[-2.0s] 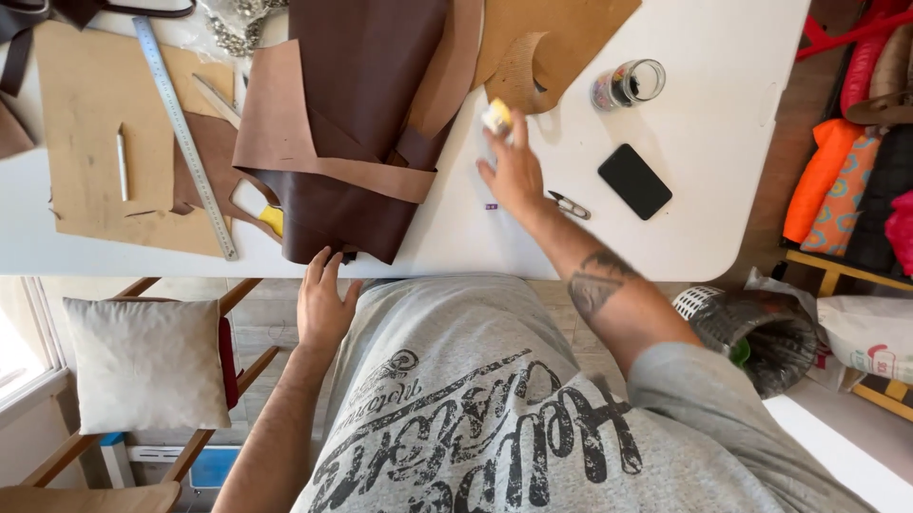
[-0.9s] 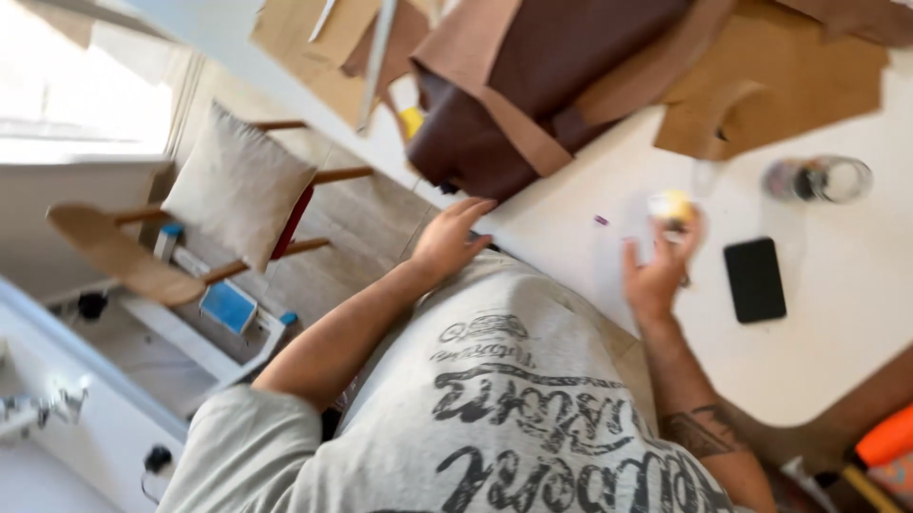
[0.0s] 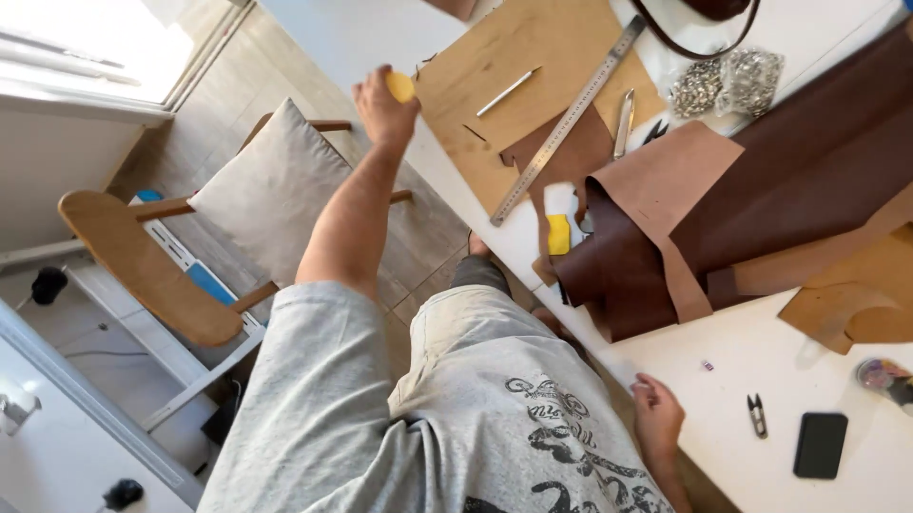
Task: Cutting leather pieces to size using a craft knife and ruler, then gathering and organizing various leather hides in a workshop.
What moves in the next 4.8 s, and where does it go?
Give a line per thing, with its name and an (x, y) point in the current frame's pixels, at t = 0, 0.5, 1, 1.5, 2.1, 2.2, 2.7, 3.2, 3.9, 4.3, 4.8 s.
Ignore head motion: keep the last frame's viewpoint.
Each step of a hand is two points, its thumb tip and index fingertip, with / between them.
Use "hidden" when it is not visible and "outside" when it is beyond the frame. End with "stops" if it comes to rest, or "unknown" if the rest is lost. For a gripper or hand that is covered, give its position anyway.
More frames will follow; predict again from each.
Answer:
small jar with yellow lid: (399, 88) (371, 27) stops
rolled dark brown leather hide: (763, 185) (763, 185) (763, 185) (763, 185) (763, 185) (763, 185) (763, 185) (763, 185) (763, 185) (677, 241) (739, 267)
tiny leather sliver: (417, 69) (417, 69) (426, 67) hidden hidden hidden hidden hidden hidden hidden (662, 337)
left hand: (410, 101)/(388, 68) (406, 58)/(396, 39) (416, 66)/(413, 72) (403, 89)/(421, 86) (408, 86)/(416, 84) (410, 85)/(411, 88) (530, 268)/(537, 239) (497, 158)/(513, 156) (619, 167)/(618, 173) (653, 275)/(704, 275) (694, 265)/(712, 270)
right hand: (638, 387)/(638, 377) (604, 371)/(599, 370) (591, 349)/(592, 346) (587, 327)/(587, 320) (575, 333)/(575, 326) (574, 328)/(576, 321) (575, 222)/(532, 217) (574, 262)/(560, 287) (632, 330)/(633, 324) (684, 356)/(688, 358) (695, 342)/(700, 336)

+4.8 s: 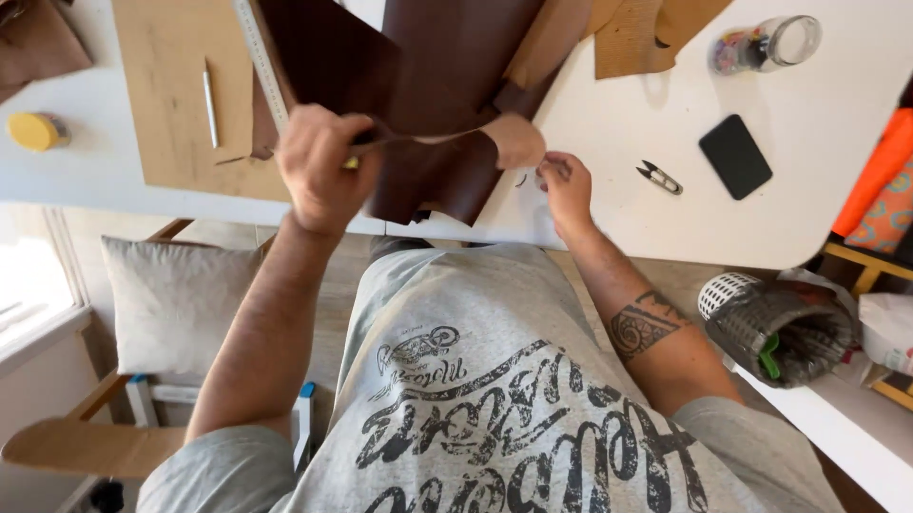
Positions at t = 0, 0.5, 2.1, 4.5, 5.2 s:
rolled dark brown leather hide: (449, 86) (429, 96) (366, 109) outside outside
left hand: (364, 134)/(373, 127) (82, 110)/(80, 111) (332, 243)/(262, 174) outside outside
right hand: (542, 164)/(548, 154) (510, 122)/(517, 130) (444, 34)/outside outside outside

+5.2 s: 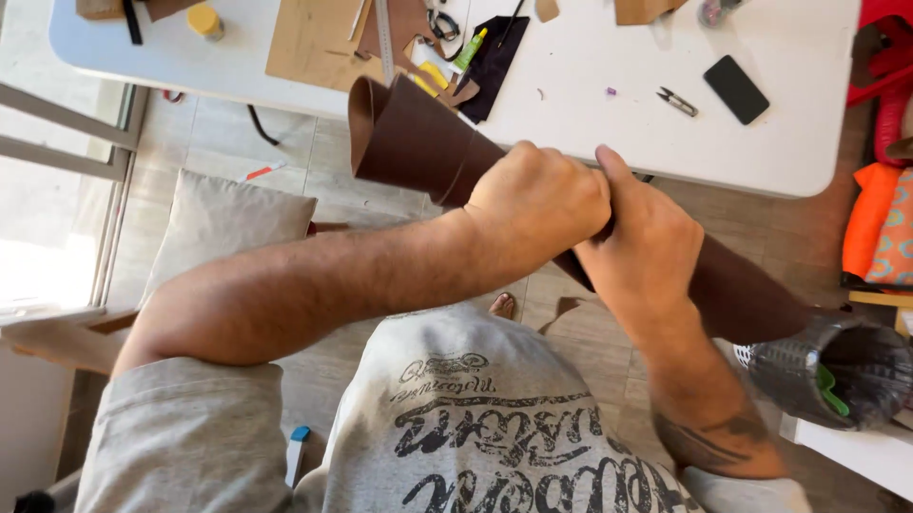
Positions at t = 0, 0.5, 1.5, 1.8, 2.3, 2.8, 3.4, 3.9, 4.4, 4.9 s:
rolled dark brown leather hide: (585, 221) (593, 149) (633, 100) (624, 124) (575, 132) (550, 157) (540, 284) (572, 205) (611, 215) (671, 214)
left hand: (550, 188)/(567, 201) outside/(402, 6) (597, 153)/(590, 146) (587, 167)/(592, 165) (567, 135)/(543, 106) (536, 168)/(523, 144) (563, 294)/(554, 263) (550, 221)/(528, 200) (602, 234)/(586, 204) (604, 184)/(608, 124)
right hand: (582, 203)/(604, 153) (659, 197)/(710, 215) (637, 165)/(616, 120) (588, 179)/(610, 150) (607, 145)/(617, 106) (657, 197)/(656, 192) (662, 169)/(651, 154) (571, 290)/(558, 275) (616, 237)/(651, 219) (729, 208)/(721, 196)

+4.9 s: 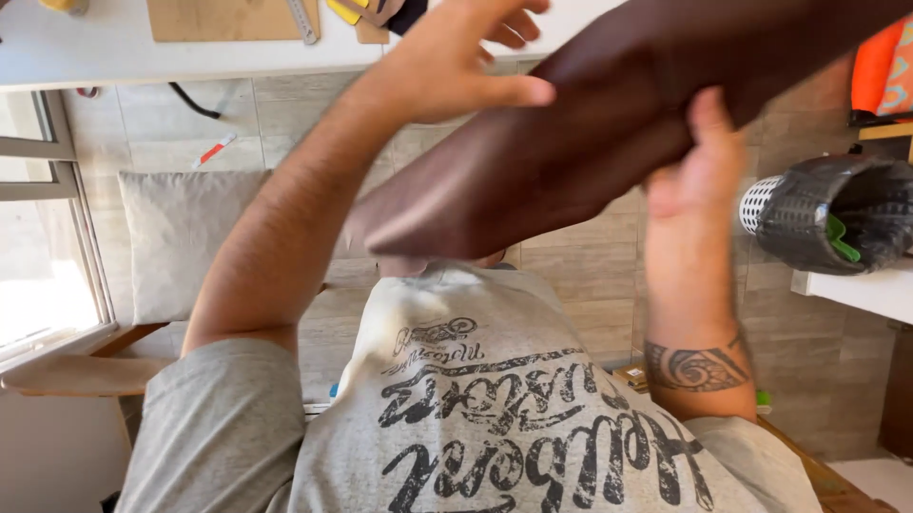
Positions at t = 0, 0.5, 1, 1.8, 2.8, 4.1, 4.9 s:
rolled dark brown leather hide: (642, 107) (730, 76) (698, 150) (760, 158) outside outside outside
left hand: (548, 97)/(542, 14) (374, 126)/(389, 133) (470, 159)/(494, 136) (473, 151)/(498, 135) (741, 47)/(740, 54) outside outside
right hand: (707, 87)/(698, 70) (881, 86)/(843, 46) (898, 165)/(888, 117) (910, 161)/(875, 141) outside outside outside

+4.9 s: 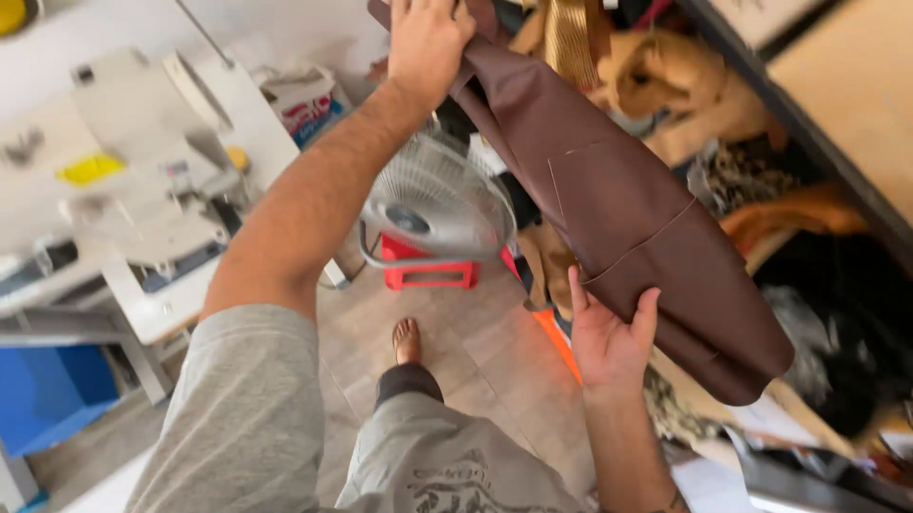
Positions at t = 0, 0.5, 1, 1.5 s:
rolled dark brown leather hide: (599, 200) outside outside outside
right hand: (661, 289)/(638, 252) (589, 49)/(572, 36) outside outside

